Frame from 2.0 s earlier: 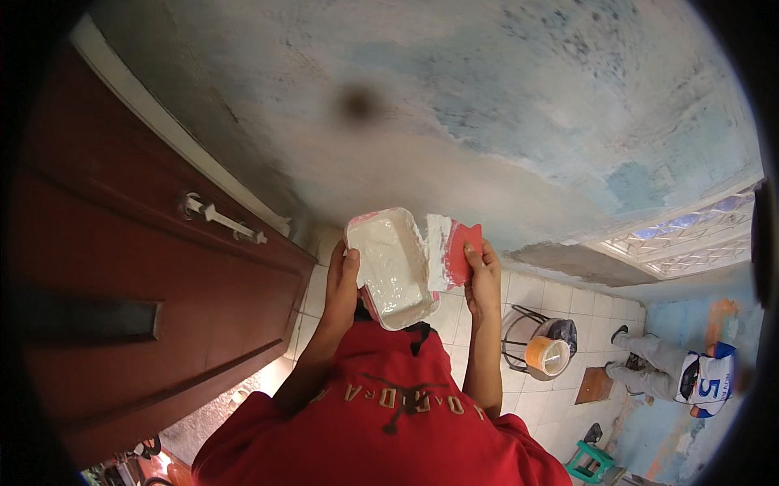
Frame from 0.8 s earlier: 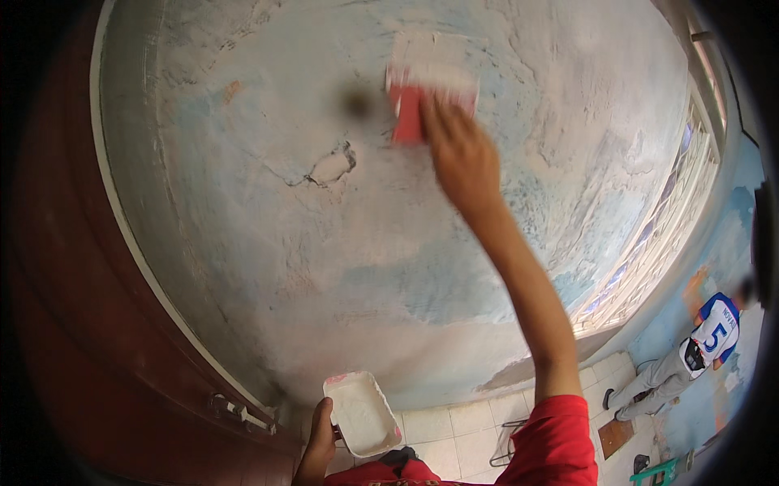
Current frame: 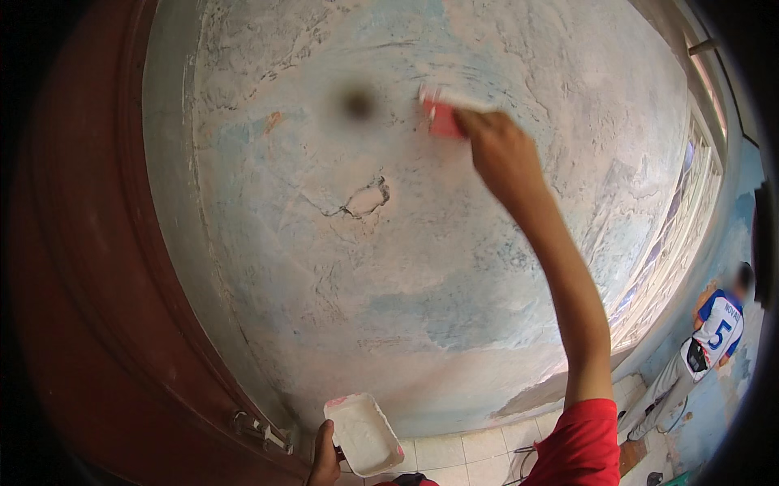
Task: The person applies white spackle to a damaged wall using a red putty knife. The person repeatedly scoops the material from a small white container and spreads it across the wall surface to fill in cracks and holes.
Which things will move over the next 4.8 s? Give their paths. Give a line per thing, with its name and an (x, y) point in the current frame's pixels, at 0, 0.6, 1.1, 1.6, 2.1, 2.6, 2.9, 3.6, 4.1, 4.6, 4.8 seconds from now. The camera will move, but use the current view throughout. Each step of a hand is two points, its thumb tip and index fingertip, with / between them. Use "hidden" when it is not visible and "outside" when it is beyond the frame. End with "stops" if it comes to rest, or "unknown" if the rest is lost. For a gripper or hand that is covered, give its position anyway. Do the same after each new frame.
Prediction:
red putty knife: (453, 115) (504, 112) (446, 115) (423, 270) (437, 280) (434, 176) (420, 303) (408, 326) (457, 329) (456, 298) (430, 358)
right hand: (475, 133)/(463, 115) (530, 139)/(514, 118) (479, 136)/(462, 118) (450, 276)/(437, 256) (448, 294)/(444, 269) (456, 201)/(448, 176) (440, 307)/(432, 285) (428, 330)/(419, 314) (466, 344)/(461, 323) (455, 322)/(456, 296) (436, 369)/(431, 349)

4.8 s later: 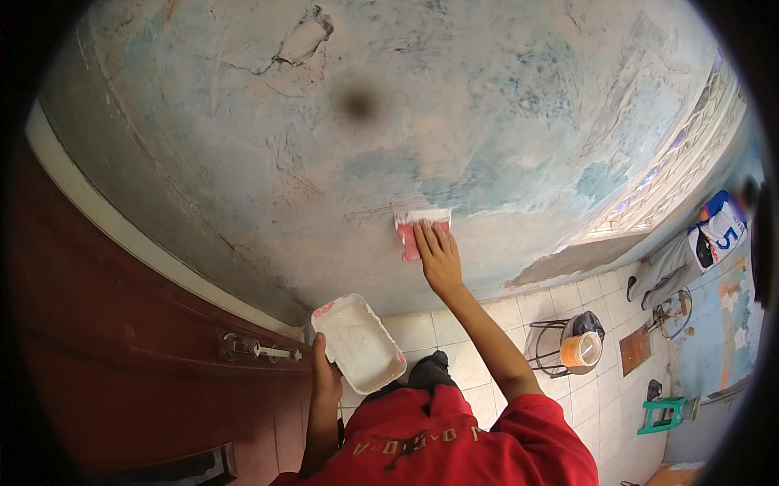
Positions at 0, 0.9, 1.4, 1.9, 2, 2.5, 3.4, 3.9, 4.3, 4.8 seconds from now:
red putty knife: (420, 232) (429, 221) (442, 248) (498, 144) (473, 193) (462, 183) (429, 241) (456, 220) (477, 190) (443, 238)
right hand: (428, 245)/(419, 222) (449, 232)/(436, 209) (450, 263)/(443, 239) (514, 173)/(503, 144) (489, 215)/(477, 190) (474, 217)/(465, 185) (444, 253)/(433, 233) (461, 241)/(457, 216) (482, 215)/(479, 184) (459, 254)/(451, 229)

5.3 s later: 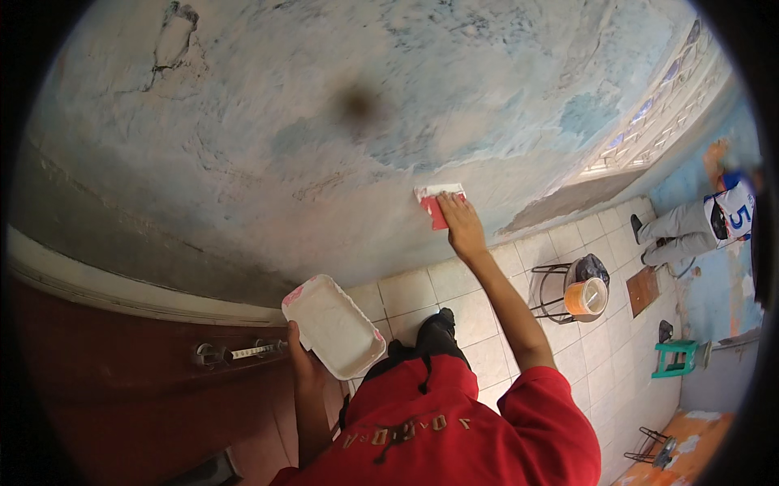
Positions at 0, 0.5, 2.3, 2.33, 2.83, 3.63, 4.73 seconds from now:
small white and pink plastic container: (335, 327) (338, 323) (419, 313) (422, 313) (459, 325) (455, 342) (443, 329)
red putty knife: (439, 203) (445, 202) (486, 254) (487, 263) (498, 299) (526, 272) (495, 310)
left hand: (289, 323)/(308, 310) (292, 318)/(311, 304) (369, 319)/(375, 300) (373, 318)/(378, 298) (408, 332)/(403, 316) (442, 313)/(424, 291) (449, 282)/(428, 281)
right hand: (455, 218)/(443, 193) (460, 216)/(449, 192) (495, 270)/(482, 262) (496, 279)/(485, 270) (495, 311)/(490, 291) (540, 260)/(541, 238) (497, 294)/(494, 289)

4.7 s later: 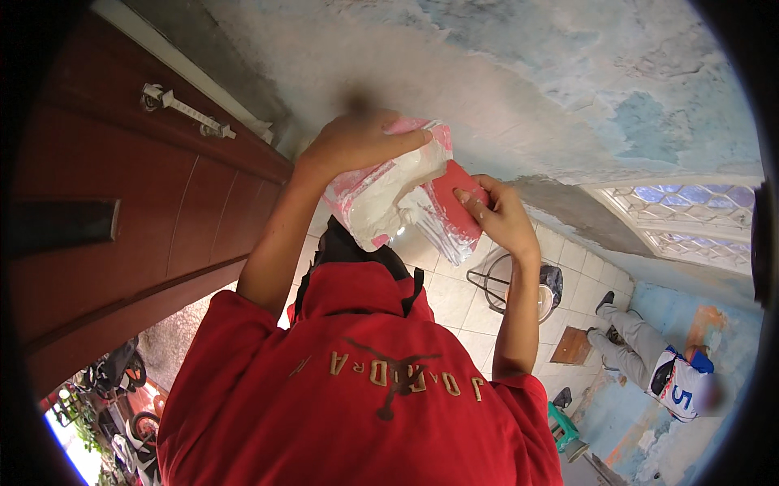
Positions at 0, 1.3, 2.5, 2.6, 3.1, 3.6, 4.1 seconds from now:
small white and pink plastic container: (385, 185) (410, 148) (485, 183) (484, 192) (470, 205) (485, 207) (476, 182)
red putty knife: (447, 210) (540, 151) hidden (645, 76) hidden hidden (666, 98)
left hand: (421, 138)/(402, 133) (384, 94)/(395, 101) (460, 136)/(458, 128) (459, 157)/(453, 145) (447, 169)/(443, 156) (474, 167)/(457, 158) (460, 137)/(449, 127)
right hand: (459, 194)/(460, 191) (550, 167)/(549, 149) unknown

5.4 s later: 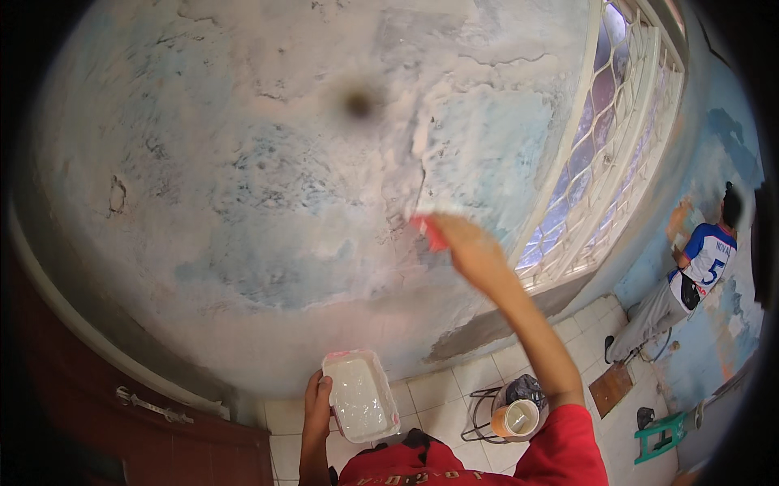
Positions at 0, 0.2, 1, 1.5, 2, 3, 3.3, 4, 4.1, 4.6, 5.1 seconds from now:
small white and pink plastic container: (360, 396) (365, 394) (363, 391) (364, 391) (379, 391) (440, 407) (449, 408) (444, 399) (442, 397) (425, 390) (414, 385)
red putty knife: (433, 227) (461, 98) (491, 113) (504, 166) (488, 221) (519, 197) (522, 204) (508, 227) (532, 165) (481, 247) (494, 146)
left hand: (327, 376)/(326, 370) (331, 374)/(330, 367) (332, 371)/(335, 365) (333, 370)/(336, 363) (346, 372)/(348, 369) (410, 398)/(401, 392) (419, 398)/(411, 391) (417, 382)/(406, 378) (415, 380)/(407, 376) (392, 375)/(392, 372) (378, 372)/(382, 365)
right hand: (454, 240)/(434, 216) (485, 118)/(466, 85) (513, 139)/(492, 108) (522, 193)/(508, 159) (500, 240)/(488, 215) (523, 217)/(516, 192) (536, 217)/(527, 194) (520, 239)/(511, 218) (546, 183)/(537, 157) (493, 254)/(482, 235) (499, 167)/(491, 142)

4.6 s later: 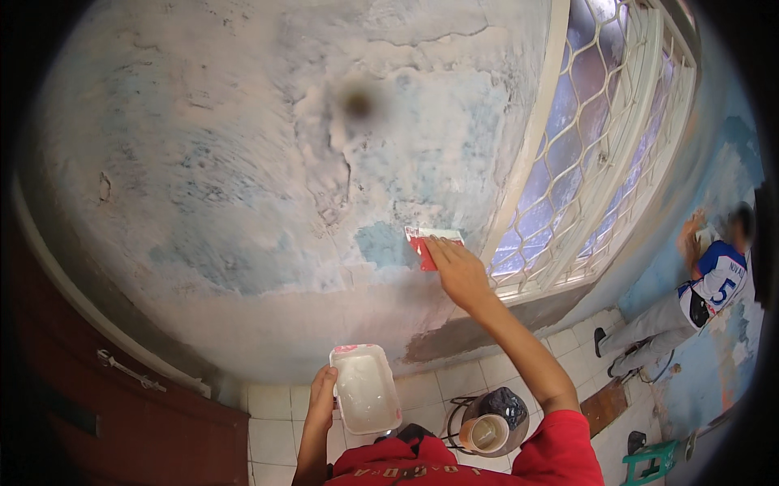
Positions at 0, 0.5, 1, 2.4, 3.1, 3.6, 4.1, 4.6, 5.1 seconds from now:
small white and pink plastic container: (366, 389) (356, 382) (357, 376) (371, 378) (383, 396) (370, 384) (371, 386) (371, 392) (364, 399)
red putty knife: (431, 247) (435, 134) (468, 39) (427, 370) (430, 379) (436, 350) (431, 370) (431, 380) (412, 392)
left hand: (331, 369)/(338, 365) (317, 363)/(329, 357) (319, 359)/(331, 356) (326, 365)/(343, 364) (341, 375)/(350, 371) (356, 356)/(349, 347) (382, 355)/(363, 349) (380, 356)/(364, 365) (371, 362)/(355, 374)
right hand: (444, 255)/(433, 233) (441, 157)/(431, 129) (490, 60)/(470, 32) (427, 383)/(423, 371) (424, 375)/(425, 365) (446, 336)/(448, 331) (436, 351)/(440, 351) (435, 363)/(437, 364) (414, 374)/(419, 378)

